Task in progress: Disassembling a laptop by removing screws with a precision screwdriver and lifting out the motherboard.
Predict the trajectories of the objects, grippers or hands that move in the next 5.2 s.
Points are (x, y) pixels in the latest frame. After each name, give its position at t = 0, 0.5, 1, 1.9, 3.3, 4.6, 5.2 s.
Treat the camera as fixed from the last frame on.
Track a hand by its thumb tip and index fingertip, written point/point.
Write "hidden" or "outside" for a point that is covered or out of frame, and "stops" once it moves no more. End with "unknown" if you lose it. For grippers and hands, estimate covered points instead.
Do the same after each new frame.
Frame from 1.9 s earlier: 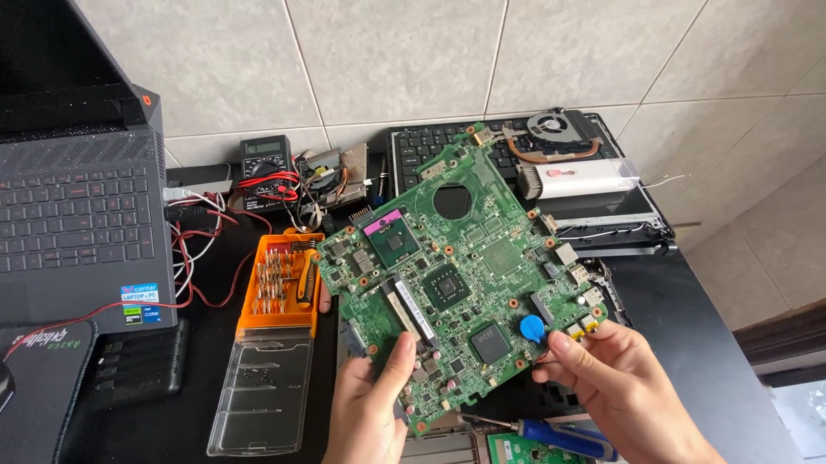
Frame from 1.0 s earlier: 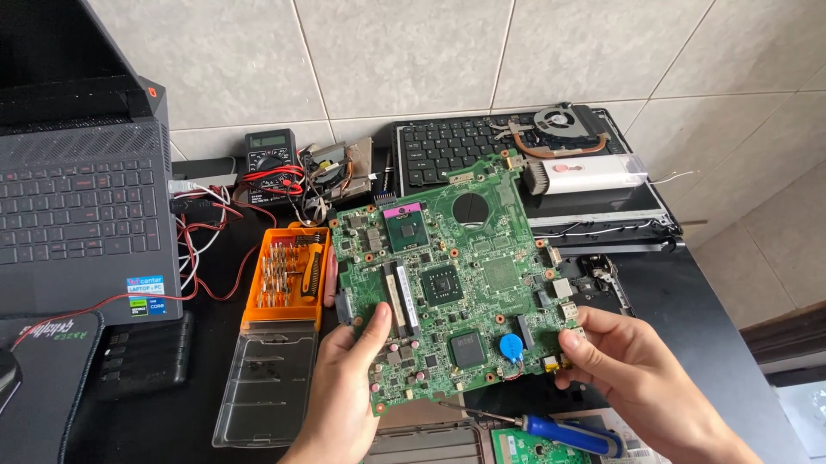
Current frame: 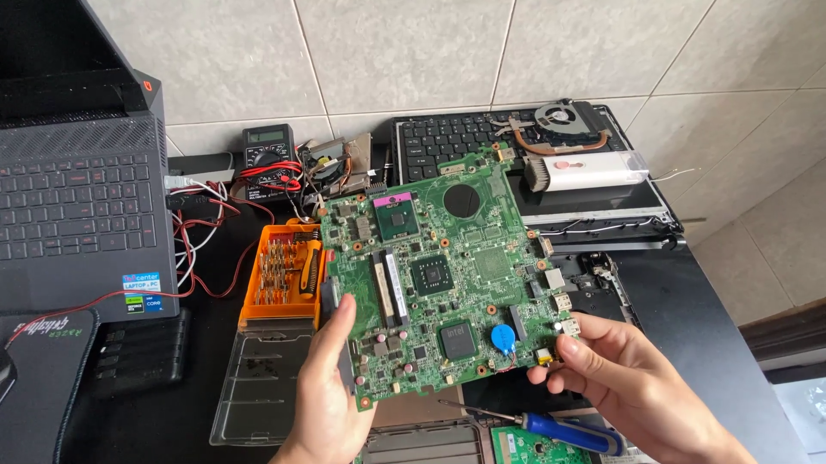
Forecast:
green laptop motherboard: (445, 273) (450, 260) (450, 260) (446, 261) (456, 257) (460, 258) (458, 264)
left hand: (346, 309)/(359, 280) (381, 322)/(376, 310) (378, 319)/(375, 298) (368, 319)/(358, 289) (384, 332)/(381, 310) (400, 319)/(405, 328) (373, 306)/(380, 309)
right hand: (562, 343)/(543, 348) (573, 333)/(568, 350) (567, 354)/(543, 345) (562, 371)/(552, 377) (547, 356)/(550, 377) (557, 333)/(549, 354) (551, 341)/(532, 338)

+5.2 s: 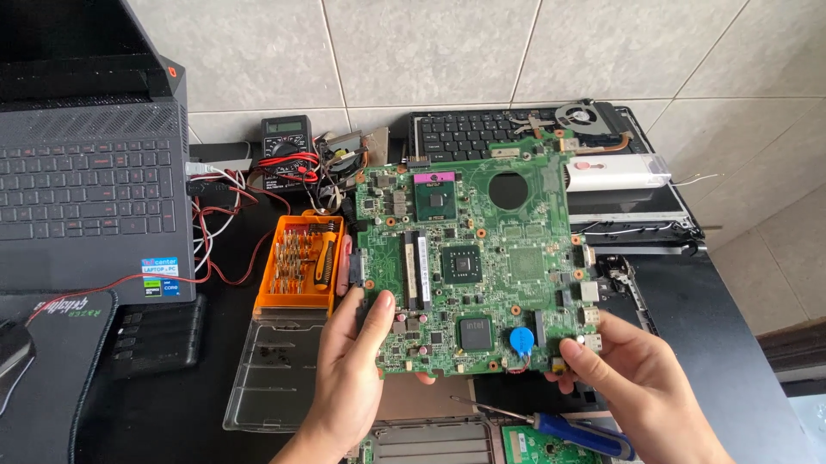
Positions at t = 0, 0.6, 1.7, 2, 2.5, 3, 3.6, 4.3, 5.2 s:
green laptop motherboard: (474, 262) (477, 265) (481, 272) (475, 273) (473, 274) (470, 270) (474, 268) (476, 269) (504, 287)
left hand: (387, 300)/(394, 304) (383, 308)/(361, 287) (398, 307)/(382, 350) (397, 304)/(385, 343) (397, 305)/(392, 327) (394, 305)/(386, 331) (399, 316)/(365, 340) (396, 316)/(374, 341) (411, 322)/(376, 288)
right hand: (565, 343)/(546, 339) (570, 339)/(549, 330) (564, 341)/(543, 333) (564, 345)/(535, 320) (562, 345)/(537, 327) (565, 342)/(540, 327) (569, 343)/(551, 341) (572, 344)/(546, 330) (609, 332)/(641, 312)

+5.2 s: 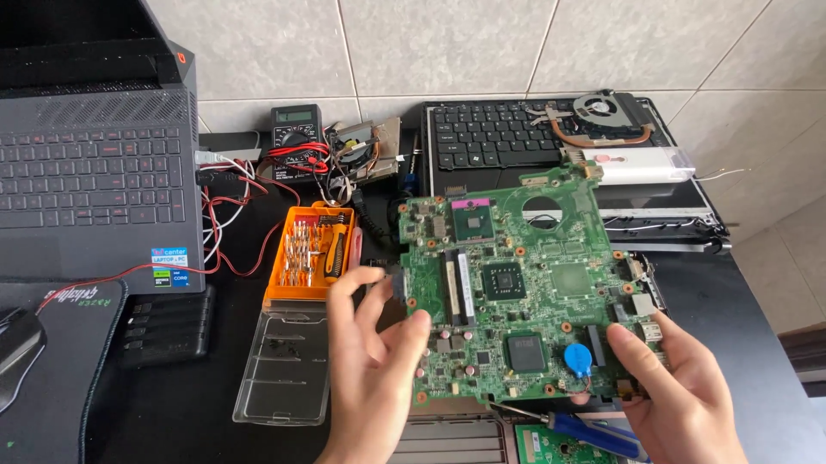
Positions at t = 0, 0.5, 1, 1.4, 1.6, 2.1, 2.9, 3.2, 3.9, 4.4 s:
green laptop motherboard: (519, 284) (528, 275) (534, 273) stops
left hand: (423, 319)/(388, 283) (448, 334)/(453, 330) (451, 337)/(446, 329) (439, 327)/(436, 327) (439, 327)/(435, 329) (451, 335)/(460, 325) (452, 334)/(458, 328) (454, 334)/(459, 328) (454, 334)/(460, 326) (453, 335)/(454, 332)
right hand: (626, 332)/(659, 312) (625, 346)/(636, 308) (632, 336)/(629, 300) (637, 335)/(627, 317) (635, 334)/(626, 310) (634, 329)/(625, 296) stops

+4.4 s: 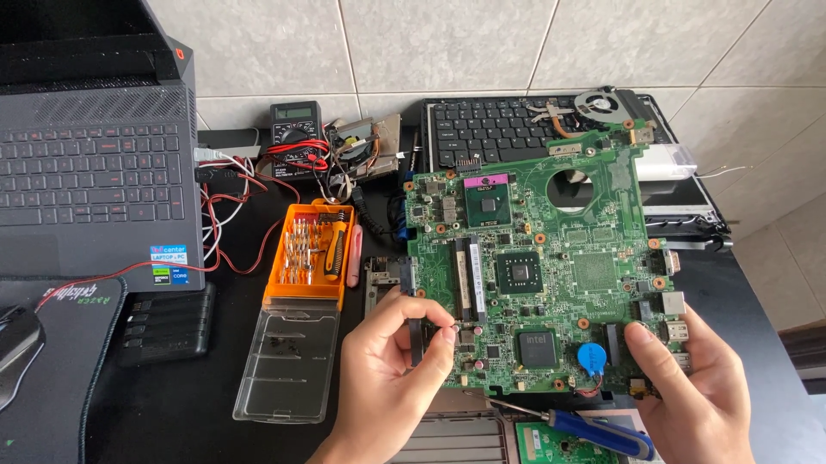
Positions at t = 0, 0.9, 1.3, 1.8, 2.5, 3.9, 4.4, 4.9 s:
green laptop motherboard: (534, 268) (544, 250) (464, 178) (467, 148) (474, 149) stops
blue-handled screwdriver: (569, 424) (569, 424) (569, 424) (569, 424) (569, 424) (560, 414) (558, 417) (588, 426)
laptop chassis with copper-coloured plate: (506, 405) (506, 405) (506, 405) (506, 405) (506, 405) (506, 405) (506, 405) (529, 356)
left hand: (453, 333)/(454, 330) (466, 329)/(474, 319) (390, 257)/(393, 262) (408, 192)/(405, 199) (420, 189)/(419, 203) (390, 325)/(395, 329) (388, 343)/(395, 334) (402, 361)/(402, 346)
right hand: (635, 325)/(622, 289) (635, 310)/(630, 301) (637, 306)/(605, 262) (623, 311)/(601, 273) (609, 313)/(581, 292) (536, 425)/(520, 376) (536, 421)/(532, 413) (566, 423)/(560, 423)

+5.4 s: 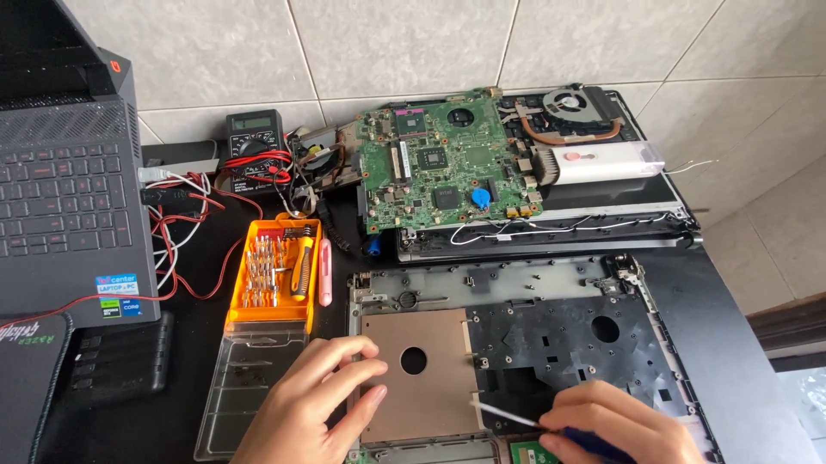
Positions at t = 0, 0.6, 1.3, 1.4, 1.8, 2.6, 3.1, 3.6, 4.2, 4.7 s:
blue-handled screwdriver: (570, 437) (556, 439) (580, 438) (580, 437) (585, 435) (599, 433) (602, 427) (597, 409) (633, 391) (598, 398)
laptop chassis with copper-coloured plate: (514, 379) (514, 379) (533, 379) (534, 379) (540, 374) (549, 373) (553, 380) stops
left hand: (380, 388)/(382, 374) (380, 395)/(382, 386) (392, 403)/(394, 398) (393, 403)/(395, 399) (403, 415)/(398, 406) (413, 424)/(408, 410) (411, 431)/(409, 410) (412, 437)/(414, 408) (391, 402)/(393, 353) (388, 399)/(391, 348)
right hand: (542, 438)/(538, 431) (523, 438)/(508, 415) (545, 429)/(532, 412) (547, 429)/(532, 412) (560, 443)/(547, 418) (588, 439)/(574, 419) (586, 437)/(581, 415) (594, 417)/(587, 400) (640, 383)/(620, 377) (584, 403)/(576, 390)

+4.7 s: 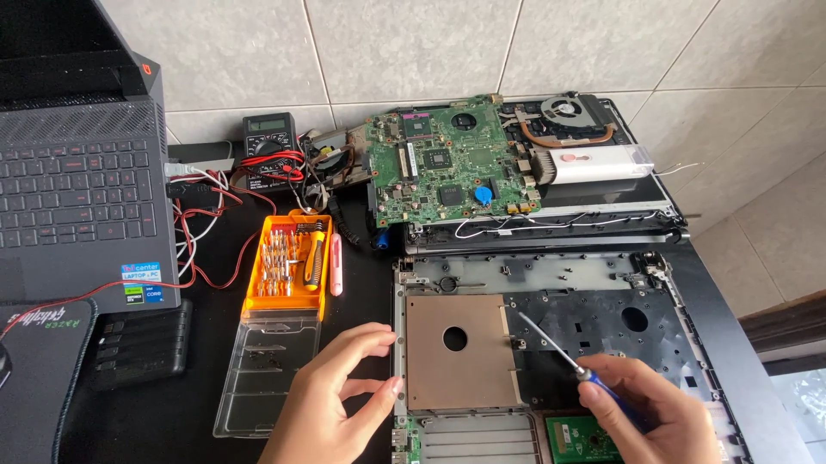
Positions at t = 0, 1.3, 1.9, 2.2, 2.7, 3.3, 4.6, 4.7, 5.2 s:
blue-handled screwdriver: (592, 383) (532, 380) (464, 368) (454, 380) (438, 398) (390, 422) (404, 428) (409, 431) (410, 423)
left hand: (396, 383)/(398, 336) (402, 409)/(408, 361) (400, 404)/(404, 355) (403, 400)/(409, 359) (404, 400)/(410, 361) (395, 402)/(412, 363) (398, 401)/(413, 367) (396, 400)/(413, 366) (403, 398)/(384, 409)
right hand: (580, 389)/(572, 378) (546, 402)/(556, 356) (462, 380)/(462, 347) (450, 398)/(455, 362) (432, 417)/(448, 378) (371, 421)/(416, 428) (405, 432)/(396, 431) (410, 434)/(381, 431) (414, 429)/(356, 362)

